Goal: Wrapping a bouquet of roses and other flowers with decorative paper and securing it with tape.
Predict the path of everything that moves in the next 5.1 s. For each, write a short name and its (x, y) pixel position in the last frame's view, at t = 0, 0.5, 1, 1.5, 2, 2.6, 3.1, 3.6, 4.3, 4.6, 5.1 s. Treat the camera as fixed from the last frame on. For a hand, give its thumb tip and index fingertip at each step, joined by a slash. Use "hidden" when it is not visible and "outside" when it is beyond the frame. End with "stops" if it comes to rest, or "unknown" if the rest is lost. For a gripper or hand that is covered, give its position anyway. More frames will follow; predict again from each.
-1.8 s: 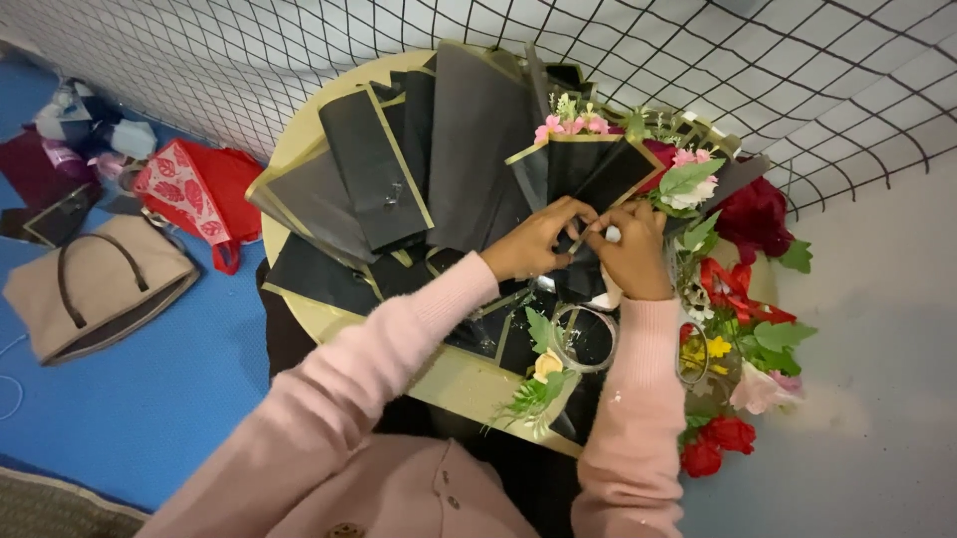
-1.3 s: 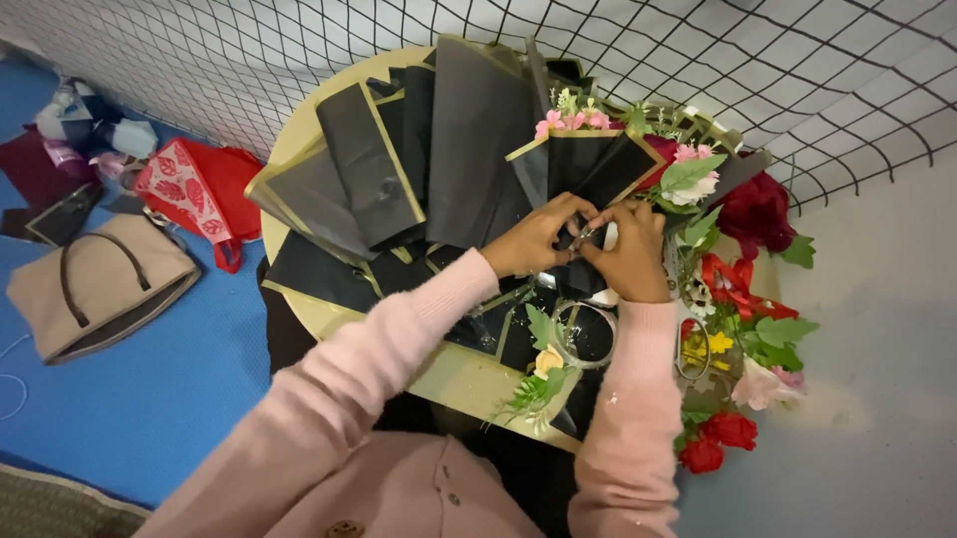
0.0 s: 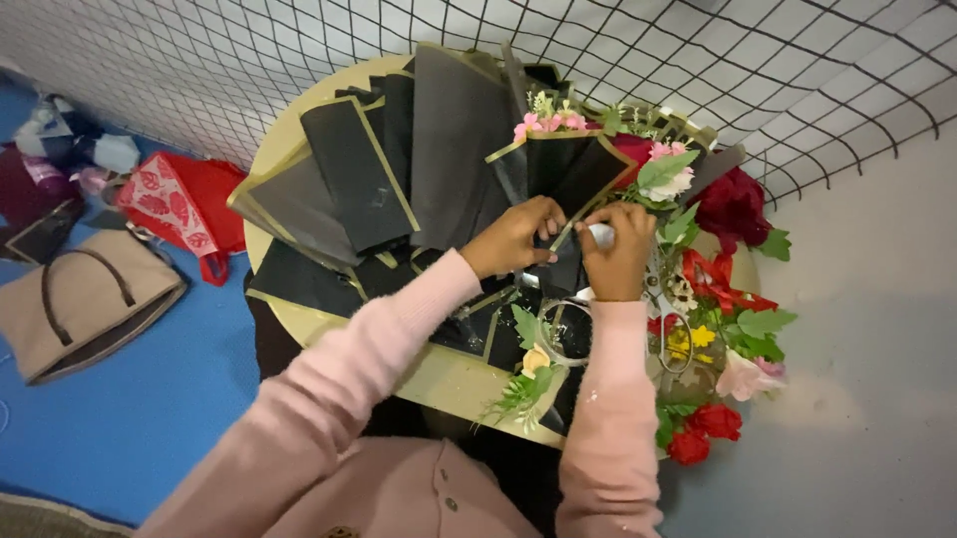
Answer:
left hand: (561, 256)/(562, 222) (555, 254)/(562, 218) (551, 242)/(562, 218) (543, 226)/(556, 223) (541, 226)/(543, 221) (531, 228)/(531, 227) (531, 222)/(528, 226) (532, 223)/(527, 227) (521, 212)/(524, 233) (532, 215)/(525, 235) (533, 227)/(522, 230)
right hand: (580, 224)/(592, 227) (541, 266)/(539, 247) (542, 274)/(546, 267) (554, 248)/(560, 245) (562, 247)/(583, 189) (557, 246)/(578, 190) (559, 244)/(576, 191) (551, 245)/(542, 220) stops

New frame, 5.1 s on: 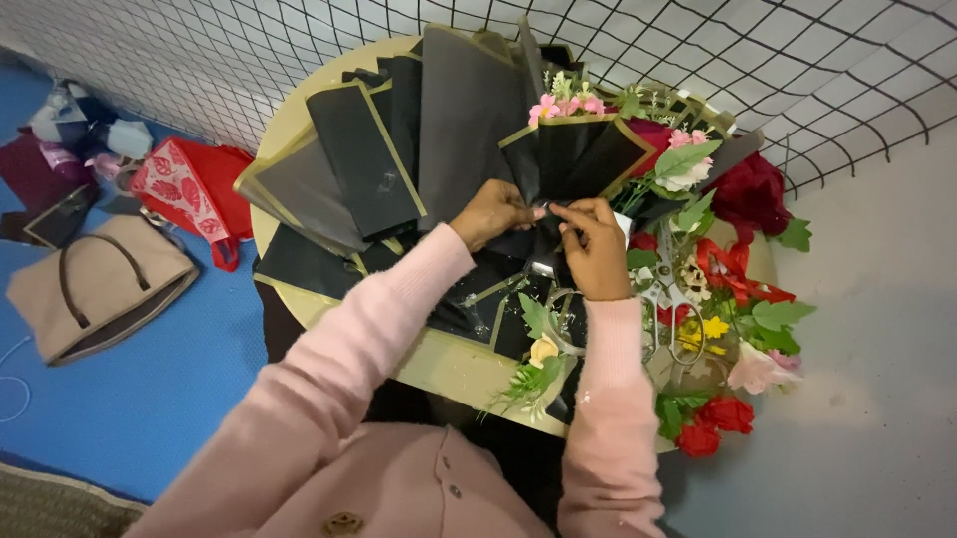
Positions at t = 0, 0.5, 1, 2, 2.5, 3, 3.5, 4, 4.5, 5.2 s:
strip of clear tape: (547, 208) (543, 208) (543, 210) (542, 210) (543, 211) (543, 211) (551, 217) (556, 214) (562, 206) (567, 204)
right hand: (565, 228)/(551, 206) (569, 226)/(557, 204) (569, 225)/(560, 206) (566, 225)/(558, 205) (566, 227)/(559, 206) (566, 227)/(558, 208) (568, 225)/(563, 213) (580, 221)/(580, 206) (633, 219)/(638, 210) (599, 225)/(611, 219)

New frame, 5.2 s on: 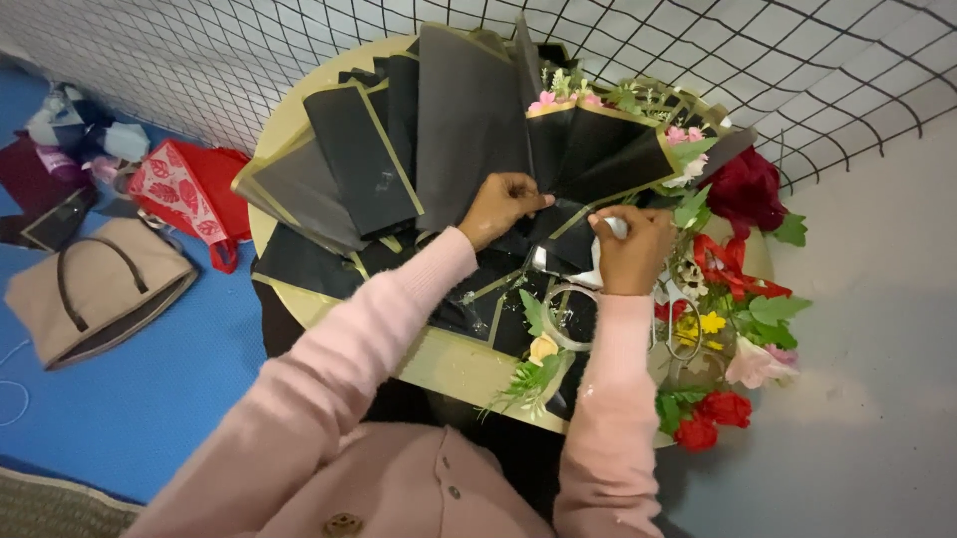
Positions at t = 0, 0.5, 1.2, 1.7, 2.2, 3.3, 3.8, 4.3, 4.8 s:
strip of clear tape: (564, 202) (564, 199) hidden hidden (543, 201) stops
left hand: (551, 199)/(541, 203) (551, 198)/(540, 198) (551, 200)/(544, 195) (546, 198)/(547, 192) (533, 175)/(539, 191) (542, 202)/(542, 200) (545, 205)/(548, 199) (545, 209)/(542, 199) (537, 209)/(529, 177)
right hand: (596, 222)/(607, 216) (616, 216)/(617, 214) (542, 216)/(541, 202) (524, 217)/(525, 209) (554, 199)/(554, 195) (575, 193)/(582, 180) stops

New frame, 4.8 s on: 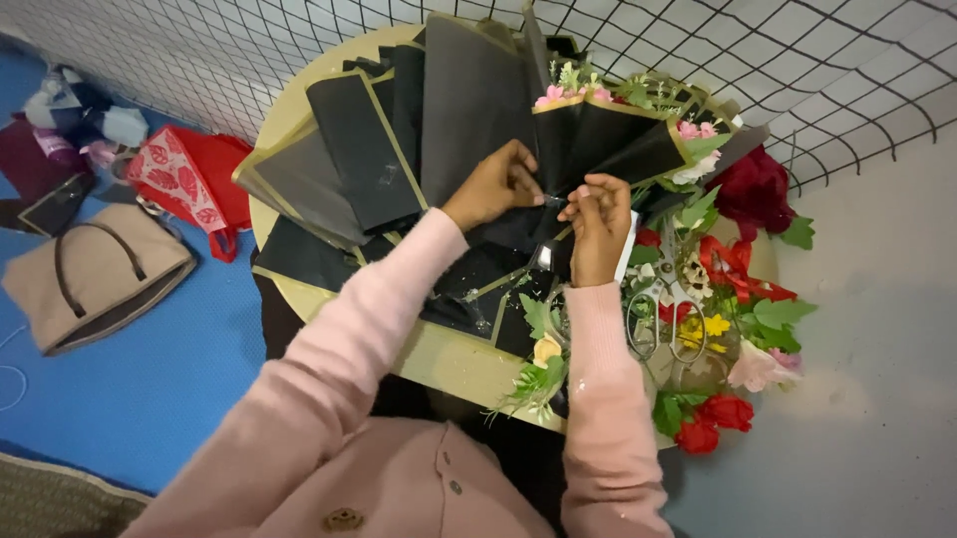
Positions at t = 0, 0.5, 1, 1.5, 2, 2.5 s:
left hand: (544, 203)/(537, 170) (544, 204)/(536, 177) (544, 204)/(533, 181) (537, 200)/(527, 184) (542, 199)/(539, 190) (558, 206)/(542, 198)

